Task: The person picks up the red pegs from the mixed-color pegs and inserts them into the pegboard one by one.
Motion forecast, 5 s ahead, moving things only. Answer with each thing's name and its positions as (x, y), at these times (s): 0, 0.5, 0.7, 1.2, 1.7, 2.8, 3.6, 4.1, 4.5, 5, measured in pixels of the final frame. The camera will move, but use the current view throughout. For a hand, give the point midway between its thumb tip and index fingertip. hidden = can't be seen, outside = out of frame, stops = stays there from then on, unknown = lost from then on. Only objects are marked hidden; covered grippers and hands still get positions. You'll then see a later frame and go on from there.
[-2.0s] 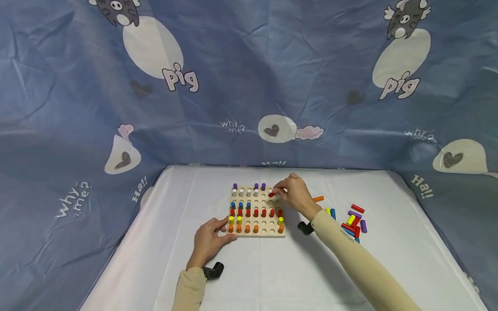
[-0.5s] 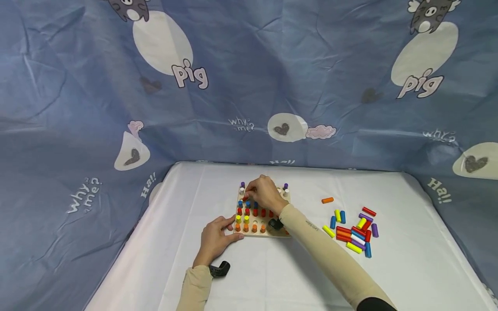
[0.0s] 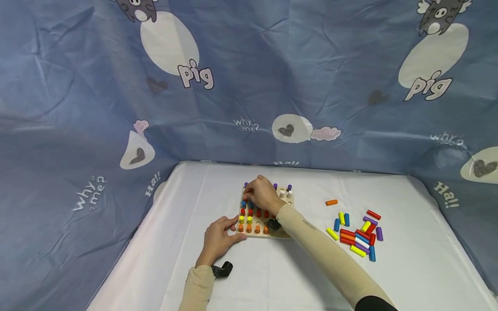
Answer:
right hand: (239, 195) (240, 194) (240, 194) (240, 195) (238, 197) (236, 197) (262, 194) (314, 207) (341, 220) (338, 232)

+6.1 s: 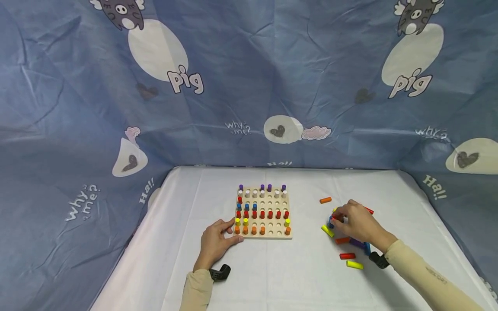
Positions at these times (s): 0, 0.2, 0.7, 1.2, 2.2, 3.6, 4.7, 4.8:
red peg: (337, 216) (332, 207) (302, 195) (281, 190) (251, 197) (249, 200) stops
right hand: (327, 221) (321, 207) (295, 191) (275, 186) (248, 193) (245, 198) (241, 201) (241, 200)

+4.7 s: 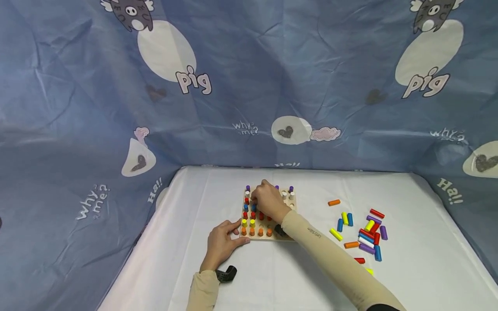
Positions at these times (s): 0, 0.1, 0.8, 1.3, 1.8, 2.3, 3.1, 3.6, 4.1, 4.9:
red peg: (359, 260) (359, 260) (359, 260) (359, 260) (359, 260) (359, 260) (356, 258) (353, 244) (339, 222) (318, 201)
right hand: (248, 202) (248, 201) (248, 199) (255, 194) (320, 203) (349, 241) (351, 261) (352, 245) (336, 221) (314, 201)

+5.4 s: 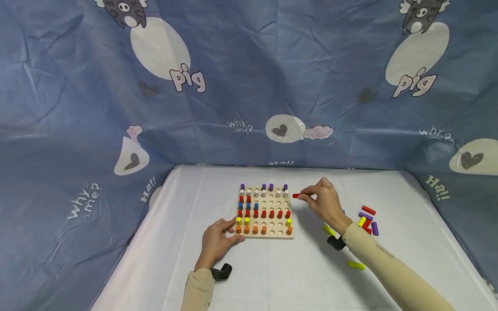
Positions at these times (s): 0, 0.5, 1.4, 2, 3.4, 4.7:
red peg: (299, 195) (283, 194) (266, 197) (261, 199) (256, 198) (256, 199)
right hand: (295, 196) (279, 192) (262, 193) (256, 194) (248, 198) (254, 192)

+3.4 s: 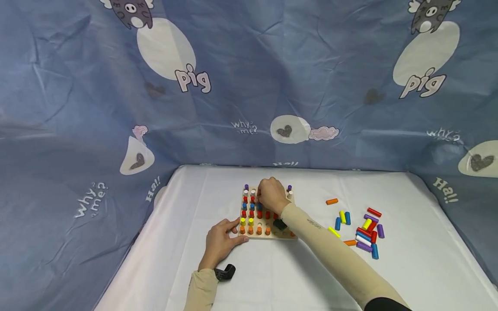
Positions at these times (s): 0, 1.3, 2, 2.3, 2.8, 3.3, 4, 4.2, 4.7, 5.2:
red peg: (374, 212) (374, 212) (374, 212) (374, 212) (369, 210) (370, 209) (381, 206) (382, 208) (382, 209) (367, 192)
right hand: (252, 198) (258, 192) (366, 195) (378, 211) (368, 213) (370, 213) (380, 210) (383, 209) (384, 209) (370, 193)

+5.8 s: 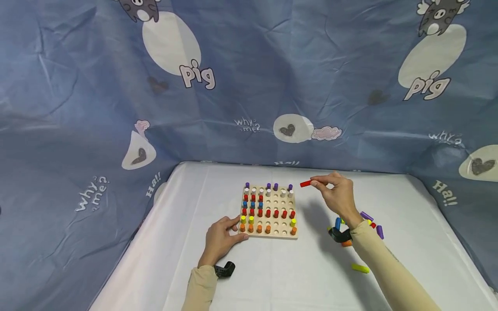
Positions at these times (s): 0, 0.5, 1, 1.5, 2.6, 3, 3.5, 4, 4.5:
red peg: (307, 183) (282, 188) (274, 194) (270, 198) stops
right hand: (306, 181) (278, 184) (269, 190) (266, 196) (260, 198) (261, 196) (260, 197) (261, 196) (301, 195)

